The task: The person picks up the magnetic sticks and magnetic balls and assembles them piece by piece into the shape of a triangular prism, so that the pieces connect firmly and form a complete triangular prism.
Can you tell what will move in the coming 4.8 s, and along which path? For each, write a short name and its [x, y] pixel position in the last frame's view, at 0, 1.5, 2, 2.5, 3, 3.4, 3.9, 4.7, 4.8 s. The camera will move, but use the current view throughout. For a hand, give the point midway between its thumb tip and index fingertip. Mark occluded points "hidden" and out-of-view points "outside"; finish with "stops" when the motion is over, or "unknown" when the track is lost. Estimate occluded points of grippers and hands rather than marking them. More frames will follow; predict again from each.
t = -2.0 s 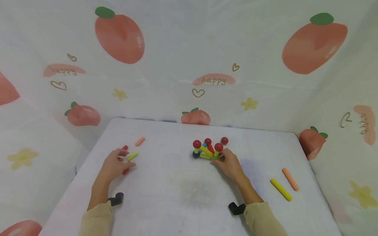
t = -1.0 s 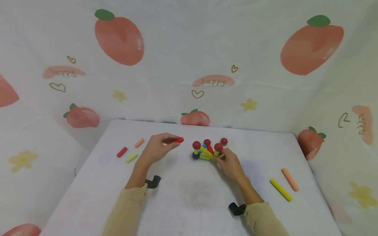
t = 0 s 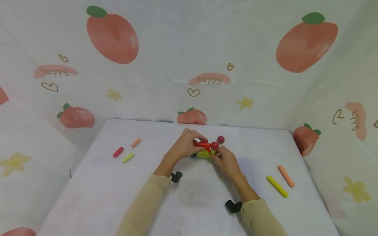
magnetic stick and ball structure: [204, 151] [198, 156] [198, 152] [201, 149] stops
short red magnetic stick: [204, 145] [193, 150] [199, 141] [202, 139] stops
short light green magnetic stick: [129, 157] [129, 157] [129, 157] [129, 156] [130, 156] [161, 150] [195, 157] stops
left hand: [203, 146] [190, 165] [184, 151] [146, 146] [128, 155] [162, 150] [196, 159] [186, 148] [187, 144]
right hand: [210, 156] [206, 162] [207, 151] [207, 152] [207, 153] [208, 152] [207, 152] [218, 140] [218, 139]

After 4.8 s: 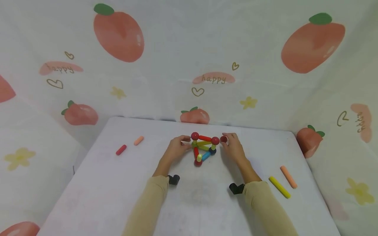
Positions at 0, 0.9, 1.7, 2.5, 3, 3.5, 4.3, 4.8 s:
short light green magnetic stick: [200, 158] [200, 158] [200, 158] [215, 147] [215, 147] [215, 147] [215, 147] hidden
red magnetic ball: [223, 139] [204, 149] [203, 152] [217, 140] [217, 140] [217, 140] [217, 140] hidden
long yellow magnetic stick: [280, 187] [280, 187] [280, 187] [280, 187] [276, 183] [273, 179] [225, 132] [205, 136]
left hand: [190, 143] [194, 144] [194, 144] [195, 154] stops
right hand: [221, 139] [201, 150] [198, 163] [217, 151] [255, 164] [270, 183] [221, 133] [202, 136]

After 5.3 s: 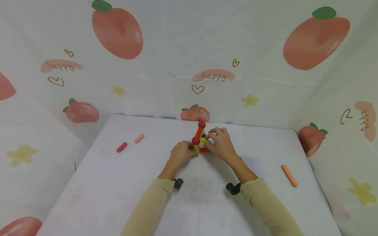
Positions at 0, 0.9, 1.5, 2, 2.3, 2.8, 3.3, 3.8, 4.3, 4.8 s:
short red magnetic stick: [199, 132] [201, 131] [202, 131] [202, 131] [202, 131] [202, 131] [202, 131] [203, 131] [204, 131] [207, 131]
short light green magnetic stick: hidden [217, 145] [217, 146] [217, 146] [217, 146] [217, 146] [217, 146] [217, 146] [208, 153] [207, 154]
red magnetic ball: hidden [219, 139] [218, 140] [218, 140] [218, 140] [218, 140] [218, 140] [218, 140] [210, 146] [208, 148]
short peach magnetic stick: [139, 138] [139, 138] [139, 138] [140, 137] [149, 138] [192, 130] [209, 138] [208, 139] [202, 139] [202, 139]
left hand: [195, 152] [196, 150] [165, 135] [138, 134] [147, 134] [192, 131] [209, 141] [203, 139] [193, 137] [195, 147]
right hand: [203, 143] [213, 147] [212, 150] [212, 150] [212, 151] [212, 150] [212, 150] [212, 150] [210, 156] [213, 143]

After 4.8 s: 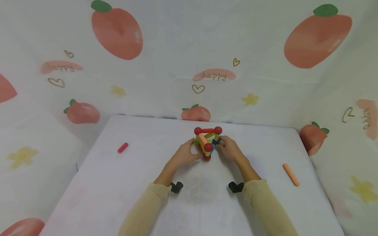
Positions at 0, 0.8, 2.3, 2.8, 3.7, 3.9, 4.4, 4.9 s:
short light green magnetic stick: [208, 153] [197, 147] stops
red magnetic ball: [209, 147] [197, 141] stops
short peach magnetic stick: [203, 138] [201, 133] stops
long peach magnetic stick: [291, 174] [291, 174] [258, 150] [214, 130] [205, 144] stops
left hand: [196, 147] [196, 150] [195, 151] [195, 151] [196, 152] [196, 152] [195, 149] [148, 138]
right hand: [214, 142] [226, 146] [260, 153] [211, 132] [202, 144] [204, 142] [212, 148] [211, 149]

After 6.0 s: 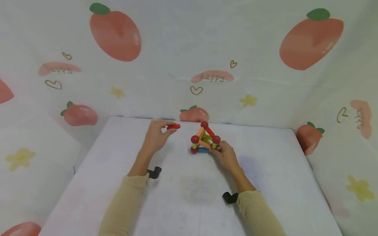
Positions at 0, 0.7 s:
short red magnetic stick: [174, 127] [207, 138]
left hand: [173, 128] [206, 139]

